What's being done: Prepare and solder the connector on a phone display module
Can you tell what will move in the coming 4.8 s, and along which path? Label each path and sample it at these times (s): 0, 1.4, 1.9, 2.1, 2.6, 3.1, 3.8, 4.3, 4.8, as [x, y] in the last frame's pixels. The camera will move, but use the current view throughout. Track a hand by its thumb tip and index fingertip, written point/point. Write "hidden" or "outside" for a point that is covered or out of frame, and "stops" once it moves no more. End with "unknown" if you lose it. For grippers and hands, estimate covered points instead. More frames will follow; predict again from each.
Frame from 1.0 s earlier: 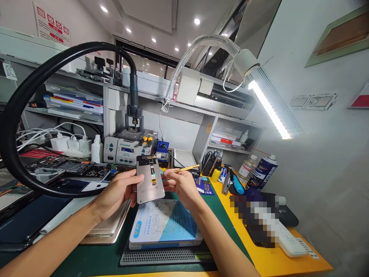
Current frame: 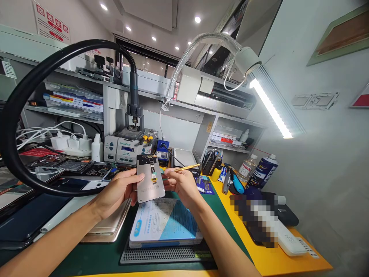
silver-backed phone display module: [149, 178] [150, 177] [149, 174] [147, 173] [143, 170] [141, 168] [138, 165] stops
left hand: [148, 179]/[148, 175] [150, 176]/[148, 175] [148, 175]/[141, 180] [147, 173]/[139, 177] [144, 170]/[137, 175] [141, 167]/[131, 175] [138, 167]/[132, 172] [139, 167]/[135, 172] [140, 168]/[137, 172]

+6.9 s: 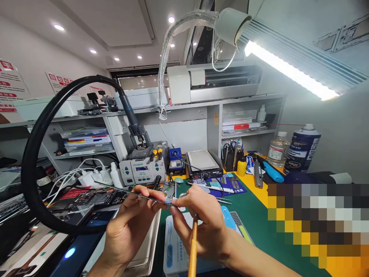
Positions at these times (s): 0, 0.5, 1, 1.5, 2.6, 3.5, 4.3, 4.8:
silver-backed phone display module: [135, 194] [149, 189] [147, 193] [147, 193] [150, 194] [153, 196] [151, 194] [150, 194]
gold-handled precision knife: [194, 242] [200, 184] [208, 170] [200, 178] [195, 180] stops
left hand: [145, 199]/[146, 197] [165, 197]/[167, 192] [168, 194]/[167, 194] [170, 196]/[169, 198] [167, 197]/[167, 198] [164, 196]/[162, 198] stops
right hand: [176, 210]/[174, 209] [177, 193]/[179, 200] [193, 170]/[185, 179] [180, 183]/[183, 187] [177, 185]/[176, 191] [177, 189]/[178, 192] [177, 185]/[176, 189] [176, 189]/[178, 192]

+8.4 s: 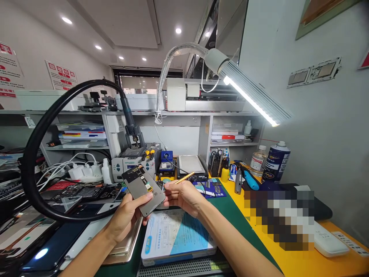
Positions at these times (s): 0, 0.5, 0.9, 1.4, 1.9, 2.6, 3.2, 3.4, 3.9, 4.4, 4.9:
silver-backed phone display module: [143, 190] [142, 190] [142, 190] [141, 190] [140, 189] [140, 189] [141, 190] [141, 190] [143, 190] [146, 190] [148, 202]
gold-handled precision knife: [179, 181] [179, 180] [179, 180] [178, 180] [177, 179] [177, 180] [177, 179] [177, 179] [180, 178] [183, 175] [187, 170]
left hand: [154, 193]/[155, 194] [156, 193]/[156, 200] [156, 193]/[157, 199] [156, 194]/[154, 204] [155, 194]/[155, 200] [154, 193]/[154, 199] [155, 195]/[154, 201] [155, 195]/[155, 202] [156, 192]/[156, 202] [143, 186]/[152, 190] [139, 172]/[158, 189]
right hand: [164, 185]/[165, 188] [163, 185]/[165, 188] [164, 187]/[164, 188] [164, 189]/[164, 190] [162, 185]/[162, 190] [163, 184]/[162, 190] [162, 183]/[163, 191] [162, 183]/[163, 191] [164, 181]/[165, 188] [170, 178]/[171, 186] [175, 180]/[177, 186]

